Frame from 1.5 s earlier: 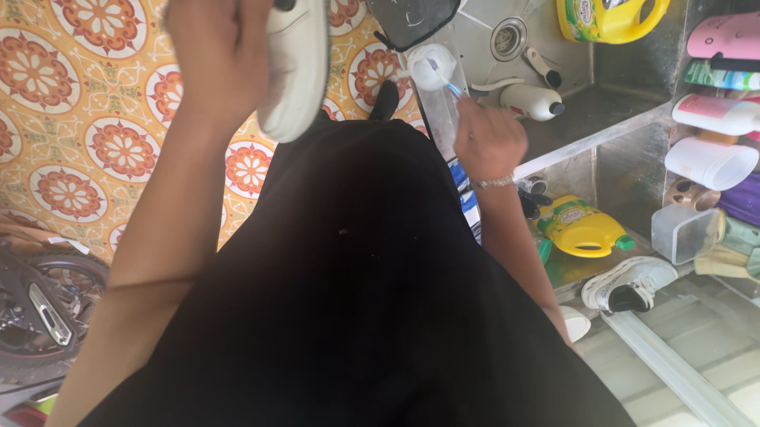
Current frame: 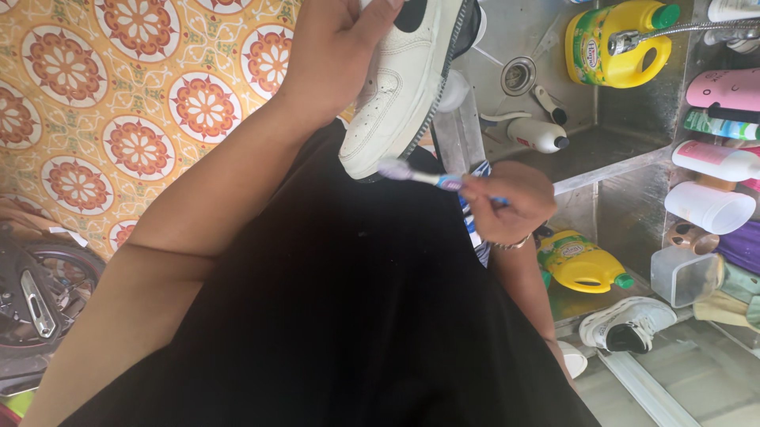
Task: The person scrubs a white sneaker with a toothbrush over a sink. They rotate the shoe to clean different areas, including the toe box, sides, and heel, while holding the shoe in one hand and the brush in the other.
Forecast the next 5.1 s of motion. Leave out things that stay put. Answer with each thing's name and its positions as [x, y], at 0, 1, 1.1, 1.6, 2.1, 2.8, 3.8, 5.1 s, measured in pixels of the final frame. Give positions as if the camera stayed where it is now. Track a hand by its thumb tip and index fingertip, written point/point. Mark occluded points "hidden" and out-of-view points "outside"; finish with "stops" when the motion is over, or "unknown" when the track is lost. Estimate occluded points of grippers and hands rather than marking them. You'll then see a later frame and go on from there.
white sneaker: [401, 74] [340, 52] [336, 51] [397, 69] [417, 82] [390, 78] [358, 58] [377, 76]
blue and white toothbrush: [445, 181] [456, 88] [460, 90] [491, 150] [474, 170] [460, 155] [488, 92] [478, 129]
left hand: outside/[396, 37] [316, 36]/[315, 27] [311, 30]/[316, 22] [378, 8]/[367, 38] [411, 18]/[402, 28] [366, 16]/[359, 27] [339, 34]/[338, 53] [377, 57]/[364, 75]
right hand: [471, 177]/[480, 175] [462, 102]/[459, 89] [468, 109]/[462, 91] [508, 160]/[513, 154] [490, 172]/[494, 163] [478, 156]/[483, 147] [500, 97]/[504, 91] [495, 134]/[499, 125]

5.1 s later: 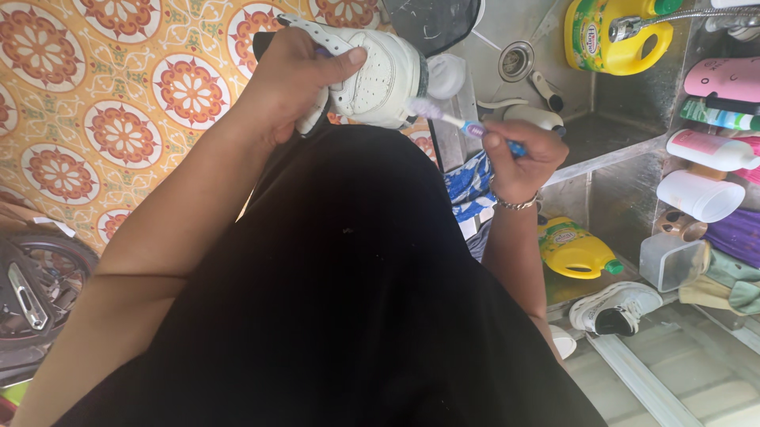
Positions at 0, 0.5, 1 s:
white sneaker: [362, 74] [359, 78] [280, 30]
blue and white toothbrush: [470, 128] [475, 111] [507, 106]
left hand: [362, 54]/[349, 72] [362, 62]/[357, 81] [226, 4]/[247, 19]
right hand: [487, 133]/[493, 123] [493, 118]/[498, 111] [520, 110]/[524, 110]

